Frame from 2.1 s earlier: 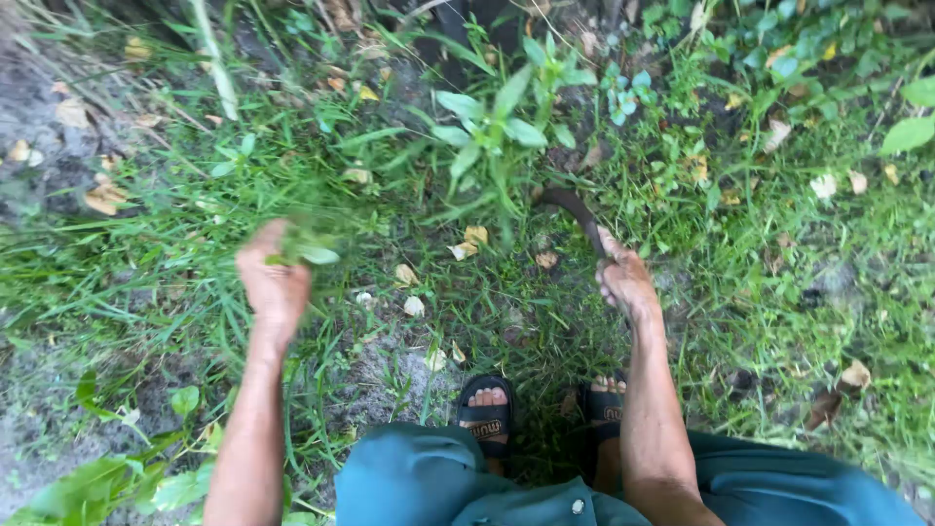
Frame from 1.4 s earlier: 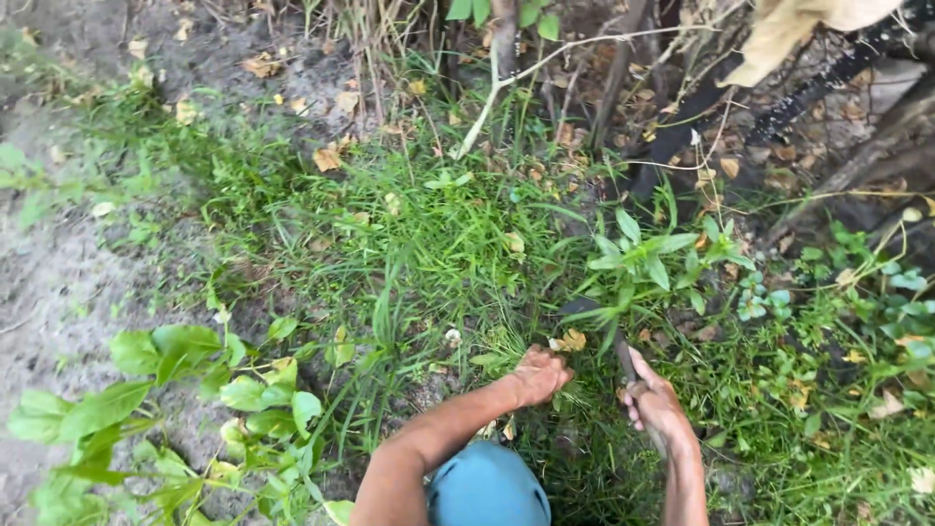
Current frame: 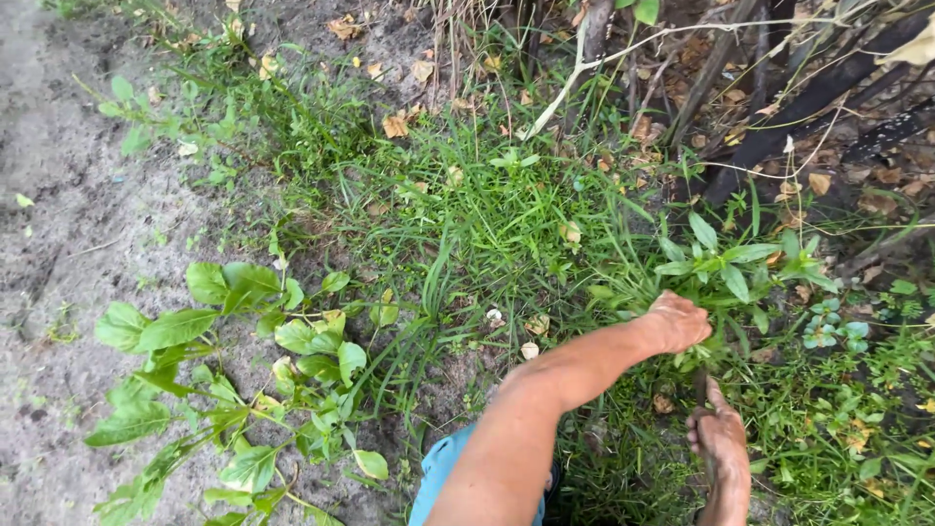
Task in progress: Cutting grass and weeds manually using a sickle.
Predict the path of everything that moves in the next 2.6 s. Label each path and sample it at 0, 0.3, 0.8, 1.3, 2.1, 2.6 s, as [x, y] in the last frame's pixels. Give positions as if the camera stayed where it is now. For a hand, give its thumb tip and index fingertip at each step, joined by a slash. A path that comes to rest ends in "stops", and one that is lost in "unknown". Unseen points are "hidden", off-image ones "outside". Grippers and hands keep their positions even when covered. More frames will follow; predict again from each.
curved sickle with wooden handle: [700, 387] [709, 388] [705, 380] [777, 459] [711, 461] [695, 477]
bunch of cut grass and weeds: [665, 319] [649, 324] [634, 326] [631, 315] [605, 384] [611, 359]
left hand: [682, 337]/[677, 337] [667, 347]/[665, 350] [648, 340]/[646, 348] [666, 331]/[660, 315] [654, 438]/[650, 427] [641, 375]/[627, 381]
right hand: [697, 410]/[709, 376] [704, 410]/[716, 375] [709, 401]/[712, 376] [755, 483]/[789, 460] [701, 482]/[726, 452] [703, 502]/[703, 468]

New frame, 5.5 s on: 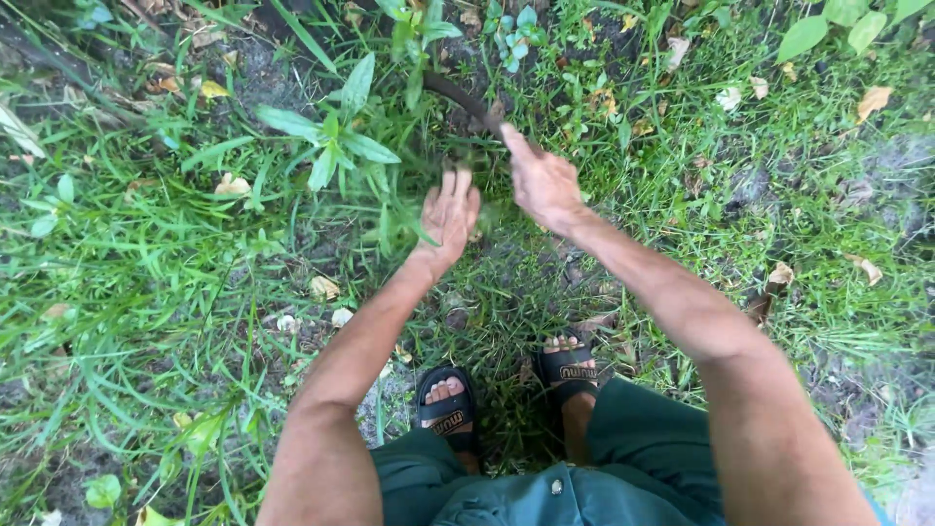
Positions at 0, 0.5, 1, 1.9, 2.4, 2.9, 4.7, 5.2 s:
curved sickle with wooden handle: [485, 117] [506, 160] [575, 170] [489, 156] [562, 192] [527, 195] [494, 139] [476, 190]
bunch of cut grass and weeds: [413, 219] [389, 165] [374, 129] [392, 172] [361, 60] [262, 153] [374, 215] [367, 185]
left hand: [465, 196]/[463, 189] [427, 150]/[436, 132] [373, 124]/[365, 111] [438, 145]/[438, 134] [359, 72]/[379, 28] [257, 69]/[220, 34] [396, 197]/[390, 190] [414, 154]/[417, 128]
right hand: [507, 154]/[509, 171] [524, 205]/[518, 184] [587, 213]/[576, 190] [510, 187]/[498, 163] [569, 223]/[559, 209] [531, 232]/[526, 201] [499, 178]/[499, 151] [492, 222]/[482, 198]

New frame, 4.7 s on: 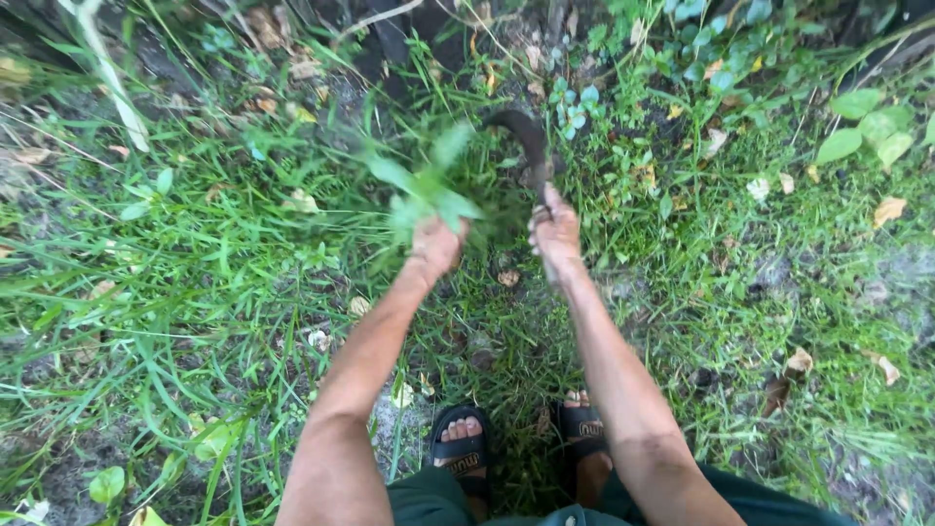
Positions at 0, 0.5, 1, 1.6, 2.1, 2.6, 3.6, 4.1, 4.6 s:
curved sickle with wooden handle: [539, 175] [514, 221] [530, 231] [536, 205] [475, 206] [438, 271] [536, 286] [416, 261] [448, 332]
bunch of cut grass and weeds: [416, 234] [412, 208] [407, 192] [309, 90] [288, 215] [346, 355] [199, 292] [290, 324] [297, 304]
left hand: [440, 220]/[434, 214] [459, 187]/[465, 165] [441, 171]/[420, 149] [314, 80]/[322, 64] [288, 246]/[282, 203] [419, 342]/[392, 300] [274, 245]/[260, 244] [329, 305]/[334, 278] [342, 285]/[346, 278]
right hand: [540, 209]/[542, 186] [526, 250]/[519, 229] [545, 272]/[545, 258] [548, 241]/[540, 217] [516, 207]/[487, 200] [459, 288]/[450, 275] [563, 293]/[539, 278] [427, 283]/[424, 263] [466, 355]/[463, 325]

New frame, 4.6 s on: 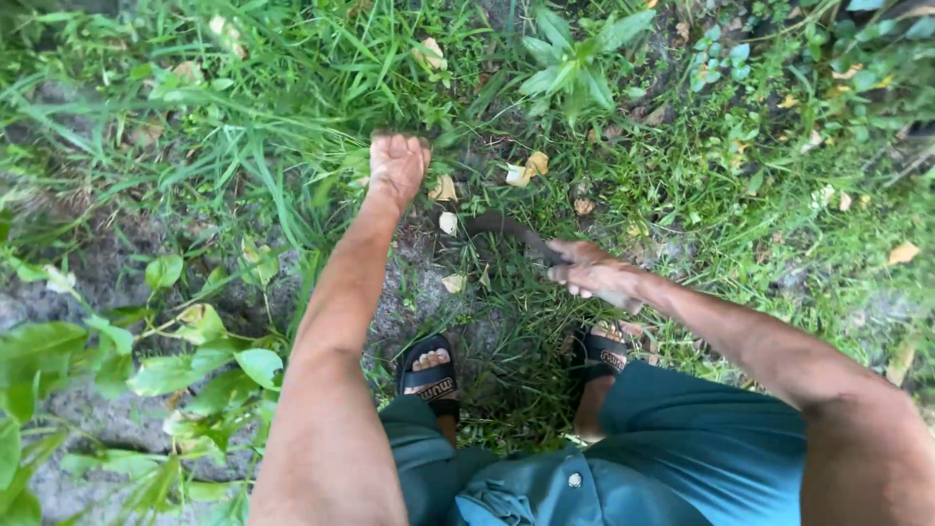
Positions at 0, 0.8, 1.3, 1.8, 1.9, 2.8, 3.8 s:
curved sickle with wooden handle: [536, 244] [637, 185] [572, 156] [460, 174] [494, 177] [448, 213] [453, 221]
bunch of cut grass and weeds: [362, 158] [401, 123] [372, 131] [348, 126] [363, 101] [327, 139] [338, 120]
left hand: [415, 157]/[419, 152] [436, 134]/[453, 112] [420, 129]/[425, 122] [404, 94]/[405, 102] [392, 87]/[383, 59] [356, 132]/[360, 137] [355, 104]/[364, 86]
right hand: [551, 271]/[549, 243] [696, 223]/[692, 206] [593, 203]/[596, 179] [476, 223]/[471, 164] [497, 229]/[505, 174] [456, 257]/[461, 215] [465, 282]/[467, 226]

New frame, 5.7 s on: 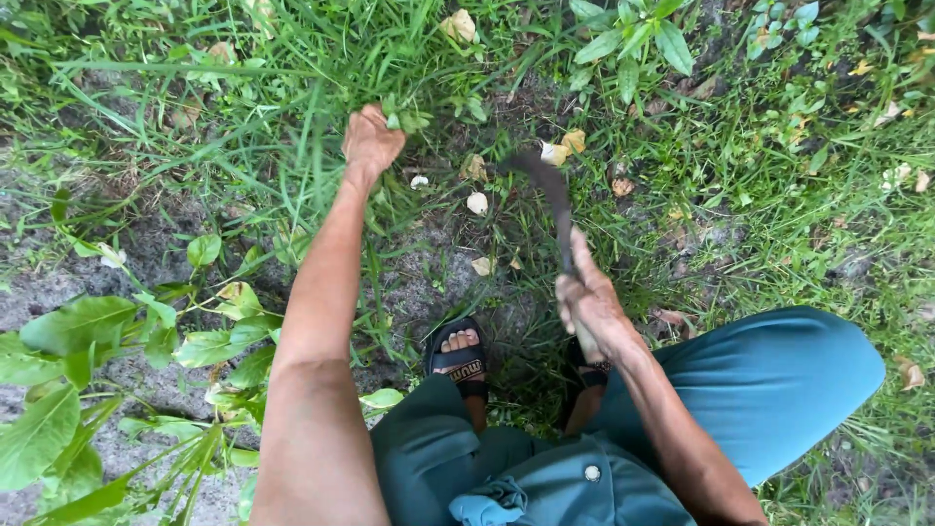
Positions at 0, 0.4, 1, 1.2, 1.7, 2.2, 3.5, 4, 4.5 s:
curved sickle with wooden handle: [562, 226] [488, 227] [539, 160] [462, 198] [553, 142] [485, 133] [489, 175] [490, 93] [454, 124]
bunch of cut grass and weeds: [365, 131] [386, 154] [396, 156] [387, 131] [370, 109] [374, 90] [326, 66] [360, 89] [355, 111]
left hand: [390, 136]/[391, 133] [474, 164]/[426, 151] [435, 158]/[433, 143] [420, 123]/[426, 115] [450, 60]/[436, 32] [426, 74]/[436, 33] [370, 24]/[357, 3] [427, 98]/[414, 34] [408, 91]/[407, 86]
right hand: [558, 282]/[573, 226] [481, 252]/[491, 223] [513, 215]/[546, 171] [473, 252]/[480, 206] [530, 191]/[559, 145] [493, 176]/[494, 129] [507, 232]/[505, 176] [491, 148]/[503, 96] [470, 170]/[458, 118]

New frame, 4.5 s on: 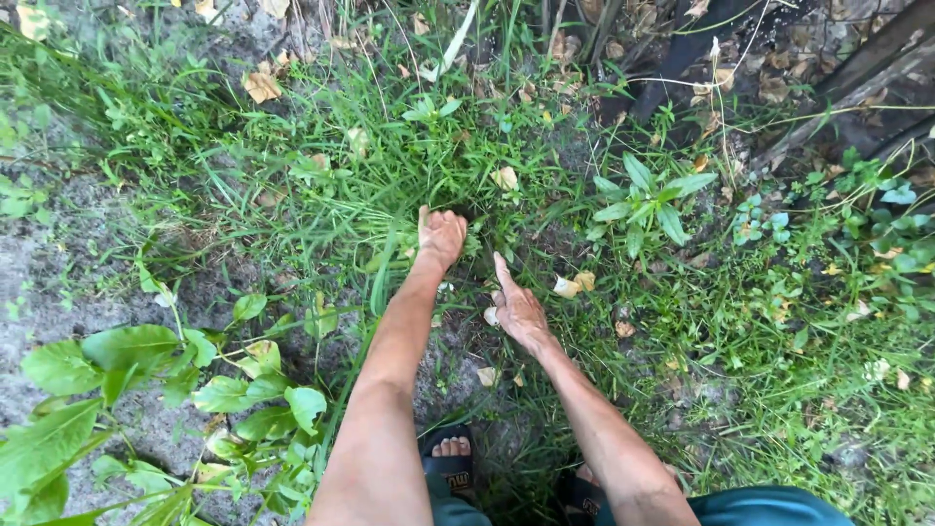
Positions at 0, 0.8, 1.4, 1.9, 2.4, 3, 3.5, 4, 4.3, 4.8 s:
curved sickle with wooden handle: [491, 260] [478, 273] [511, 288] [526, 308] [440, 335] [405, 352] [488, 353] [472, 381] [449, 368] [512, 372]
bunch of cut grass and weeds: [409, 234] [398, 273] [395, 271] [362, 236] [314, 319] [300, 334] [326, 319] [333, 335] [330, 367] [294, 315]
left hand: [455, 227]/[455, 223] [437, 260]/[434, 268] [445, 285]/[423, 263] [382, 234]/[382, 217] [368, 314]/[366, 314] [359, 319]/[353, 319] [398, 327]/[369, 310] [383, 333]/[381, 327] [388, 384]/[383, 368] [345, 304]/[343, 296]
right hand: [497, 297]/[495, 256] [486, 322]/[491, 276] [511, 338]/[523, 296] [532, 333]/[530, 309] [453, 371]/[453, 332] [413, 376]/[413, 344] [491, 394]/[496, 359] [480, 420]/[482, 379] [458, 398]/[460, 366] [521, 424]/[521, 372]

